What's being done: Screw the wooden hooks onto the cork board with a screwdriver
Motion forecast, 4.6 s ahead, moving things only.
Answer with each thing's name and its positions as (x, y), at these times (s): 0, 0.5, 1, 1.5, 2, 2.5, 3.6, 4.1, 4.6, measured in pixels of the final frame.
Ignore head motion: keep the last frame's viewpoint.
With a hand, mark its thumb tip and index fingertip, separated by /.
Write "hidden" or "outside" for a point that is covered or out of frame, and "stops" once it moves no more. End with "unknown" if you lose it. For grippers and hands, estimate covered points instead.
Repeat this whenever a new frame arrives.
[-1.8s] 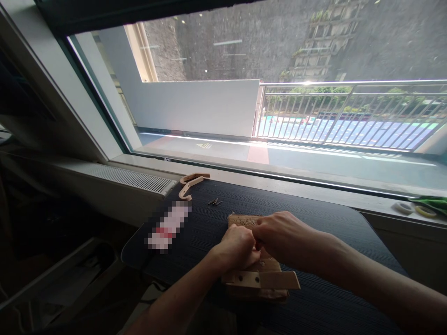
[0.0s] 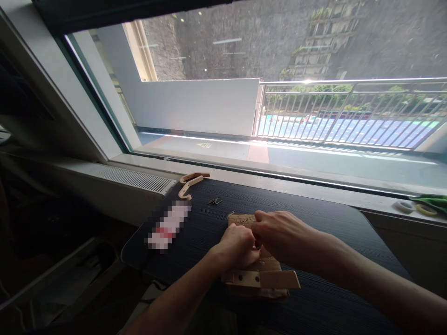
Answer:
right hand: (267, 236)/(264, 245) (271, 237)/(269, 248) (274, 239)/(265, 246) (273, 233)/(266, 239) (259, 234)/(267, 240) (258, 239)/(264, 242) (264, 241)/(261, 247) (263, 240)/(258, 245) (268, 239)/(260, 242)

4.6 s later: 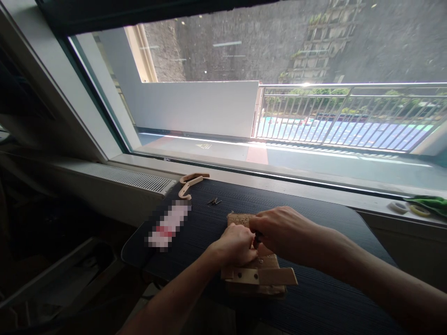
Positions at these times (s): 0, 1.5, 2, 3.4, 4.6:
right hand: (267, 235)/(259, 239) (269, 236)/(266, 245) (273, 232)/(267, 236) (265, 233)/(268, 243) (264, 241)/(264, 243)

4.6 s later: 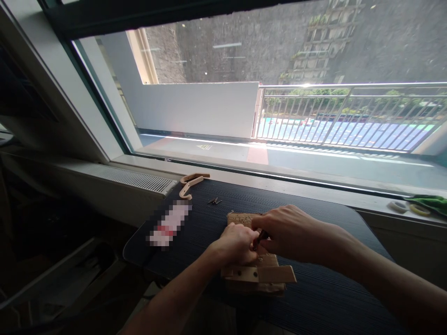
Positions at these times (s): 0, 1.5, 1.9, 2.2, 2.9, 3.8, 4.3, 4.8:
black-handled screwdriver: (261, 236) (255, 238) (259, 241) (261, 240) (266, 223) (272, 218) stops
left hand: (259, 253)/(253, 250) (258, 254)/(252, 255) (233, 230)/(236, 226) (222, 276)/(228, 250) (234, 266)/(236, 243) (250, 222)/(253, 216) (265, 229)/(270, 232) (266, 240)/(265, 235)
right hand: (262, 240)/(263, 241) (261, 231)/(260, 237) (263, 232)/(263, 239) (264, 229)/(266, 237) (263, 211)/(268, 218) (271, 209)/(270, 212) (274, 212)/(272, 211) (274, 208)/(266, 208)

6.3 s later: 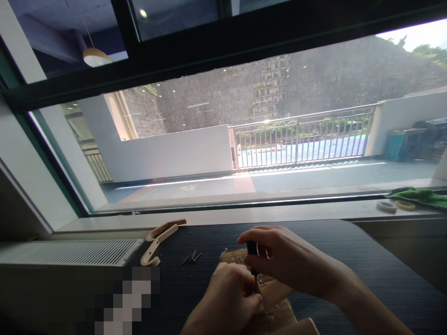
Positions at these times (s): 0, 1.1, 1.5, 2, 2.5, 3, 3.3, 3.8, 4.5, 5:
right hand: (248, 256)/(238, 247) (252, 257)/(241, 248) (253, 260)/(249, 252) (255, 259)/(250, 252) (253, 257)/(249, 251) (251, 256)/(249, 250) (254, 256)/(239, 249) (254, 260)/(245, 251) (251, 264)/(243, 258) (253, 267)/(239, 258)

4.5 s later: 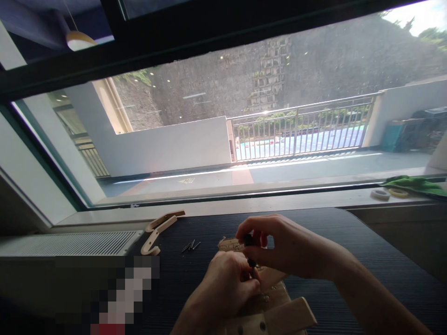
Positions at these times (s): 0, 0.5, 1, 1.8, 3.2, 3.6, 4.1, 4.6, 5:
right hand: (247, 249)/(239, 244) (248, 253)/(236, 245) (249, 251)/(241, 242) (245, 245)/(238, 240) (250, 247)/(237, 244) (247, 249)/(242, 252) (246, 253)/(244, 253) (247, 247)/(250, 250) (244, 249)/(240, 250)

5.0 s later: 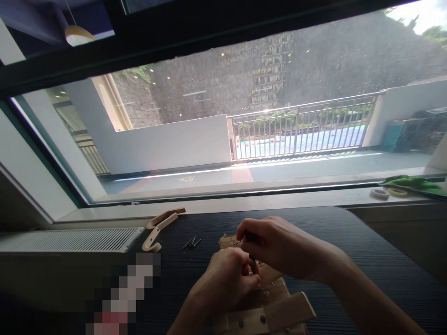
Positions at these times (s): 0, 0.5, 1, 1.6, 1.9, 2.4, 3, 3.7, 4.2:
right hand: (245, 245)/(241, 246) (249, 248)/(244, 251) (248, 249)/(241, 246) (248, 242)/(242, 235) (247, 242)/(249, 240) (245, 243)/(243, 243) (245, 247)/(245, 251) (242, 238)/(244, 243) (250, 252)/(252, 256)

